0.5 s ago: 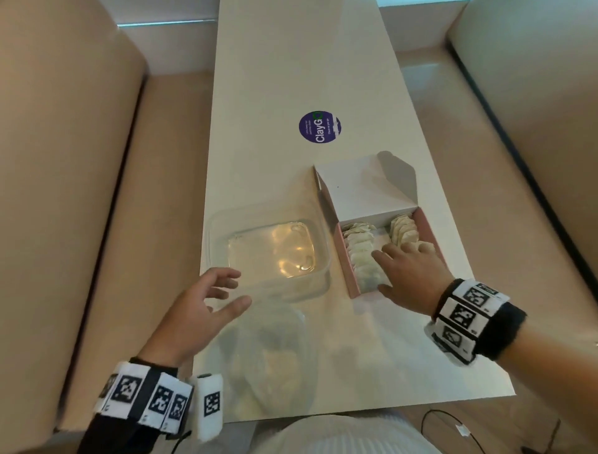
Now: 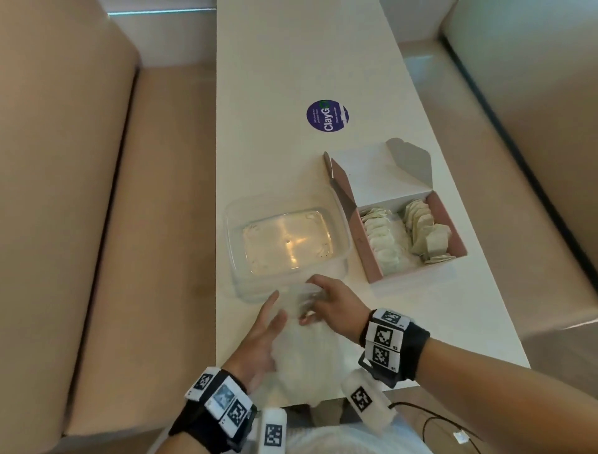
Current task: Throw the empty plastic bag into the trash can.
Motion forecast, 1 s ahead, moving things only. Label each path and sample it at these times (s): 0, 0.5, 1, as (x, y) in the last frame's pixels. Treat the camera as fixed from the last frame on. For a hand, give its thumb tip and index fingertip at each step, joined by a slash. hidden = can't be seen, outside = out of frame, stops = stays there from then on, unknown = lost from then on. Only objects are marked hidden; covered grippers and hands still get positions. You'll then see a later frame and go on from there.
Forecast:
empty clear plastic bag: (305, 346) (277, 344) outside
left hand: (288, 311)/(288, 292) (269, 289)/(301, 299) (315, 423)/(332, 427)
right hand: (310, 309)/(304, 304) (289, 352)/(273, 295) outside/(310, 400)

